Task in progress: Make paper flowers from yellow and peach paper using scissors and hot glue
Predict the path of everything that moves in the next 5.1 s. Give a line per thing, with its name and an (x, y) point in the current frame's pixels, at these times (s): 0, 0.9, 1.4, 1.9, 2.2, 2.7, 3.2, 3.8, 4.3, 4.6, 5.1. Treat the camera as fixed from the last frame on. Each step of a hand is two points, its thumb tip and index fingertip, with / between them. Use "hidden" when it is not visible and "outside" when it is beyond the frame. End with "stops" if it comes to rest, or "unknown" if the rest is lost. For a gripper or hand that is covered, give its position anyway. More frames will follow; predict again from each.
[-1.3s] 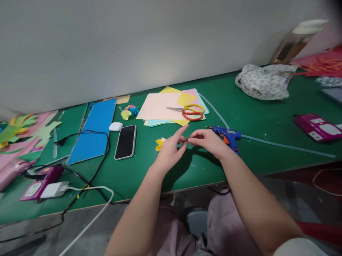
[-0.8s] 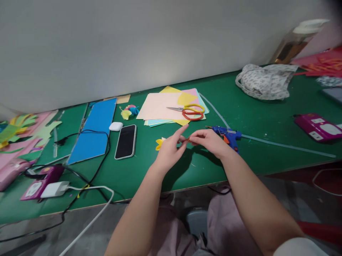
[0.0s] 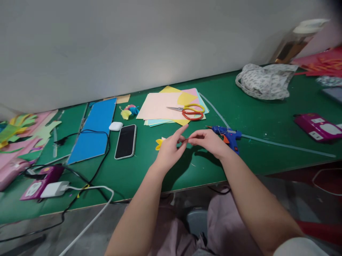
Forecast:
left hand: (185, 142)/(188, 126) (186, 142)/(188, 126) (185, 142)/(187, 125) (186, 142)/(188, 126) (186, 142)/(189, 126) (187, 142)/(189, 127) (187, 142)/(189, 127) (185, 141)/(188, 126) (185, 142)/(188, 126) (186, 141)/(189, 129) (186, 140)/(187, 140)
right hand: (188, 141)/(187, 141) (190, 136)/(190, 137) (192, 132)/(189, 134) (190, 136)/(188, 137) (189, 137)/(188, 137) (189, 138)/(189, 137) (189, 138)/(189, 137) (188, 140)/(187, 134) (189, 138)/(189, 137) (188, 139)/(190, 137) (187, 142)/(187, 132)

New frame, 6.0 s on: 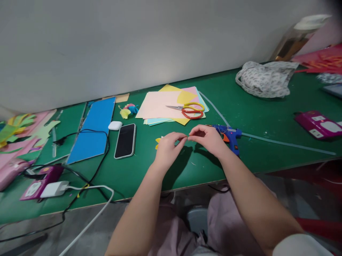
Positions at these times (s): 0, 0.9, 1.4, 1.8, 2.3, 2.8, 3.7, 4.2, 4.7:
left hand: (186, 139)/(187, 139) (186, 139)/(187, 139) (186, 139)/(187, 138) (184, 137)/(185, 138) (183, 137)/(184, 137) (183, 136)/(182, 131) (180, 135)/(182, 134) (182, 135)/(182, 135) (182, 137)/(181, 140)
right hand: (187, 138)/(191, 136) (187, 138)/(189, 137) (188, 139)/(187, 132) (189, 136)/(187, 137) (187, 136)/(188, 139) (190, 132)/(190, 135) (190, 130)/(188, 133) (187, 136)/(188, 139) (201, 123)/(199, 126)

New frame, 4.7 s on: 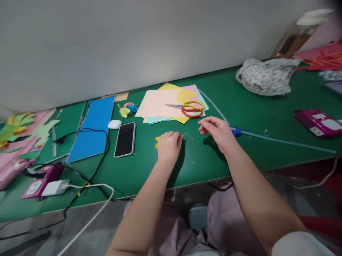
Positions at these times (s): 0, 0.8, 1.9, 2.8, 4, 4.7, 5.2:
blue hot glue gun: (234, 132) (226, 131) (222, 117) (231, 118) (222, 125) (216, 132) (217, 141)
yellow and peach paper flower: (157, 142) (157, 142) (145, 145) (152, 145) (197, 137) (172, 124) (170, 125)
left hand: (182, 136)/(180, 138) (147, 134)/(147, 134) (150, 138)/(153, 138) (161, 139)/(162, 142) (198, 149)/(196, 145) (174, 135)/(174, 138) (177, 138)/(180, 142)
right hand: (200, 122)/(199, 124) (226, 128)/(233, 141) (230, 126)/(231, 131) (222, 135)/(224, 129) (206, 137)/(209, 135) (206, 145)/(206, 145) (206, 150)/(206, 156)

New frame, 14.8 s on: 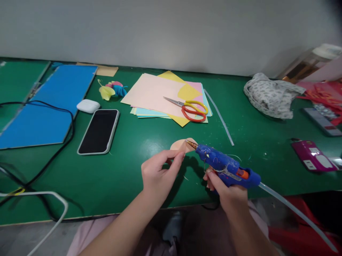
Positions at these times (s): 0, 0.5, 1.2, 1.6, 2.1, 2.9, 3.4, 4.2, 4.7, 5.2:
blue hot glue gun: (226, 167) (226, 167) (226, 167) (226, 167) (232, 161) (232, 146) (223, 152) stops
yellow and peach paper flower: (183, 146) (182, 146) (182, 145) (181, 145) (181, 143) (159, 128) (151, 124) (155, 126) (163, 129) (157, 126)
thin gold string loop: hidden hidden hidden hidden hidden hidden (183, 148) hidden hidden (159, 160)
left hand: (180, 153)/(180, 157) (180, 153)/(180, 157) (180, 154)/(180, 156) (179, 153)/(179, 156) (176, 152)/(177, 155) (155, 135)/(157, 138) (147, 130)/(149, 133) (151, 131)/(153, 134) (161, 138)/(160, 137) (150, 132)/(153, 136)
right hand: (206, 170)/(209, 176) (207, 169)/(209, 175) (207, 169)/(209, 176) (208, 170)/(209, 176) (211, 164)/(210, 167) (223, 142)/(223, 157) (209, 146)/(209, 148) (184, 144)/(184, 145) (169, 158)/(170, 162) (168, 156)/(166, 156)

